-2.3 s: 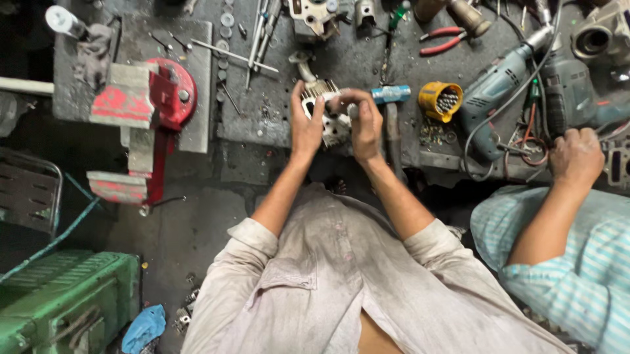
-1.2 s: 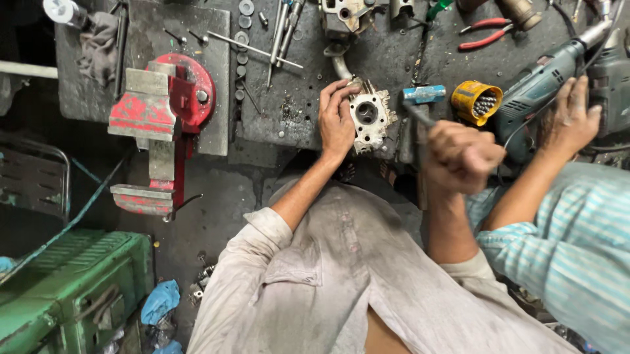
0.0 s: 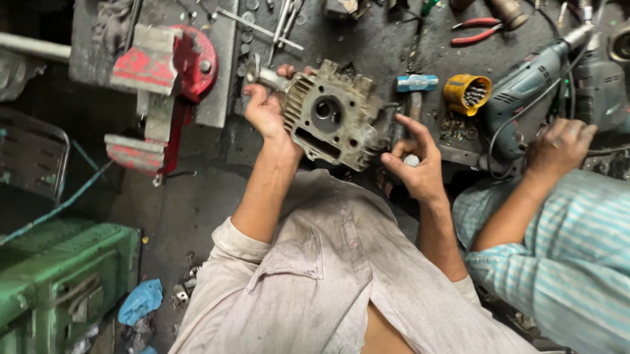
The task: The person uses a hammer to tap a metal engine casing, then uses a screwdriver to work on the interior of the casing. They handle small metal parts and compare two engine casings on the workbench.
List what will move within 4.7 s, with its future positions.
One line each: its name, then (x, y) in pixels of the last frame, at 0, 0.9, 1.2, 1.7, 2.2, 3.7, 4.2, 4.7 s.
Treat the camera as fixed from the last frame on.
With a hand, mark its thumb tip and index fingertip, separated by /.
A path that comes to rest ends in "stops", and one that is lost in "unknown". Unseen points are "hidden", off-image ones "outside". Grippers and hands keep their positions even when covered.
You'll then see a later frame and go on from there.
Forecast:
metal engine casing with intake pipe: (330, 116) (341, 145) (338, 135) (302, 103) (306, 108) (301, 103) stops
silver metal punch: (411, 160) (396, 165) (391, 166) (402, 147) hidden (408, 49) stops
small cylindrical metal valve guide: hidden hidden hidden (376, 131) hidden (330, 123) (338, 137) (340, 138)
left hand: (254, 79)/(280, 78) (246, 110)/(277, 103) (256, 107)/(279, 98) (234, 110)/(248, 94) (238, 109)/(232, 98) (325, 137)/(322, 120) (331, 144)/(328, 131) (333, 145)/(327, 135)
right hand: (384, 159)/(399, 121) (381, 174)/(382, 163) (374, 170)/(375, 145) (381, 137)/(378, 130) (386, 115)/(385, 106) (337, 126)/(350, 111) (334, 144)/(347, 121) (339, 137)/(349, 123)

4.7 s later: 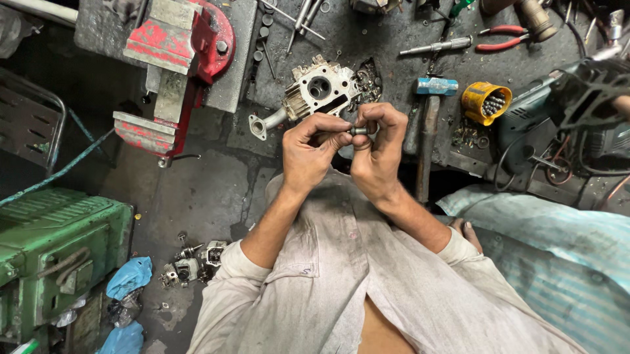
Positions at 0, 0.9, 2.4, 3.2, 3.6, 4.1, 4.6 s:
small cylindrical metal valve guide: (358, 130) (356, 141) (345, 137) (338, 137) (340, 143) (347, 140) (346, 142)
left hand: (350, 136)/(345, 125) (345, 134)/(345, 135) (337, 132)/(337, 132) (327, 125)/(325, 128) (323, 132)/(328, 130) (339, 137)/(335, 134) (336, 140)/(336, 146)
right hand: (357, 129)/(371, 115) (360, 144)/(362, 132) (352, 139)/(353, 135) (329, 136)/(341, 128) (333, 140)/(343, 132) (337, 141)/(350, 133) (338, 148)/(354, 132)

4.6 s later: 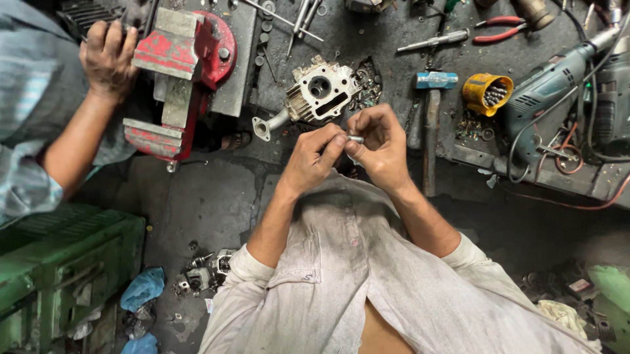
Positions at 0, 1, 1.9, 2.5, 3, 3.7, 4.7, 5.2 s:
small cylindrical metal valve guide: (354, 139) (372, 160) (302, 134) (278, 134) (267, 104) hidden hidden hidden
green-handled screwdriver: (451, 5) (451, 5) (451, 5) (451, 5) (451, 5) (451, 5) (451, 5) (446, 24)
left hand: (343, 137)/(343, 145) (365, 150)/(352, 163) (290, 126)/(294, 144) (264, 129)/(272, 145) (253, 102)/(266, 110) (297, 103)/(288, 88) (297, 123)/(273, 72) (296, 128)/(284, 67)
right hand: (346, 145)/(362, 128) (361, 167)/(378, 154) (358, 140)/(368, 130) (240, 18)/(237, 12) (313, 26)/(306, 20) (396, 110)/(397, 109) outside (446, 31)/(434, 15)

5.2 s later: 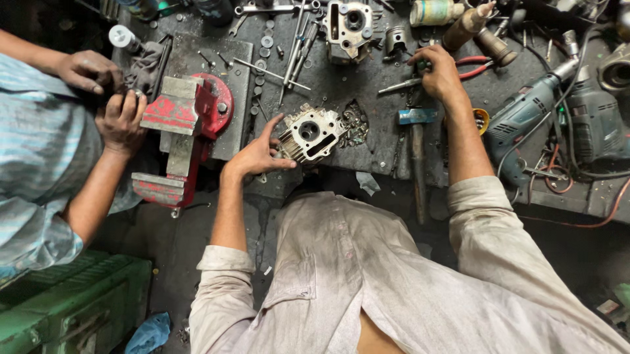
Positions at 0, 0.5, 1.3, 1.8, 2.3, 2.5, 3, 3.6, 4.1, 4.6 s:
metal engine casing with intake pipe: (310, 134) (314, 132) (354, 168) (370, 170) (373, 170) (372, 167) (376, 157) (366, 157) (360, 159) (354, 163)
green-handled screwdriver: (421, 67) (493, 62) (483, 176) (440, 216) (454, 209) (451, 206) (389, 235) (379, 256) (358, 247) (341, 244)
left hand: (293, 168)/(279, 114) (316, 167)/(279, 127) (343, 207)/(328, 160) (359, 212)/(334, 155) (364, 214)/(336, 157) (363, 209)/(335, 155) (366, 205)/(329, 152) (358, 204)/(318, 153) (355, 205)/(315, 154) (345, 204)/(314, 159)
right hand: (424, 72)/(411, 60) (497, 52)/(513, 46) (601, 179)/(523, 196) (502, 244)/(455, 246) (525, 219)/(474, 229) (518, 222)/(468, 227) (404, 266)/(399, 255) (411, 347)/(393, 300) (362, 305)/(364, 279) (327, 287)/(344, 266)

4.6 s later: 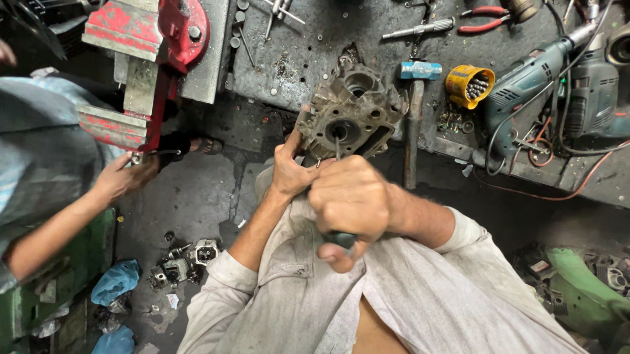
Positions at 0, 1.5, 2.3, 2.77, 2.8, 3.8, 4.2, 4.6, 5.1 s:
metal engine casing with intake pipe: (350, 114) (359, 114) (359, 114) (358, 116) (358, 117) (356, 114) (366, 122) (359, 113) (358, 108)
green-handled screwdriver: (341, 202) (367, 211) (371, 212) (365, 205) (364, 201) (359, 216) (359, 203) (367, 215) (364, 205)
left hand: (335, 159)/(304, 106) (345, 166)/(308, 106) (345, 163)/(310, 104) (345, 166)/(311, 107) (346, 166)/(311, 108) (343, 165)/(306, 106) (346, 170)/(311, 112) (346, 163)/(308, 103) (345, 159)/(307, 102)
right hand: (322, 247)/(340, 225) (360, 268)/(381, 238) (365, 271)/(389, 242) (353, 252)/(375, 232) (352, 248)/(374, 230) (352, 268)/(373, 247) (350, 238)/(370, 227) (363, 278)/(380, 252) (355, 238)/(375, 228)

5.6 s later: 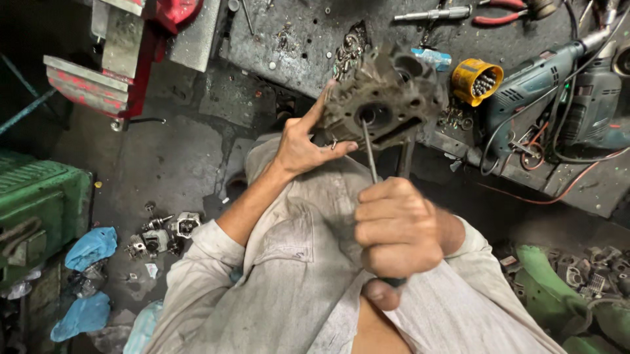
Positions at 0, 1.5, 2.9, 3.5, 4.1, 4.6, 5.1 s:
metal engine casing with intake pipe: (382, 98) (353, 121) (336, 116) (339, 116) (333, 106) (349, 110) (347, 112)
green-handled screwdriver: (381, 206) (456, 163) (429, 201) (400, 170) (393, 162) (412, 160) (391, 157)
left hand: (352, 150)/(326, 82) (327, 166)/(310, 100) (314, 159)/(304, 117) (320, 161)/(299, 95) (318, 149)/(289, 86) (326, 153)/(299, 90) (327, 155)/(303, 92)
right hand: (369, 277)/(391, 251) (577, 186)/(484, 187) (521, 270)/(445, 241) (460, 207)/(406, 204) (434, 200)/(398, 191) (437, 202)/(421, 179) (379, 175)/(374, 168)

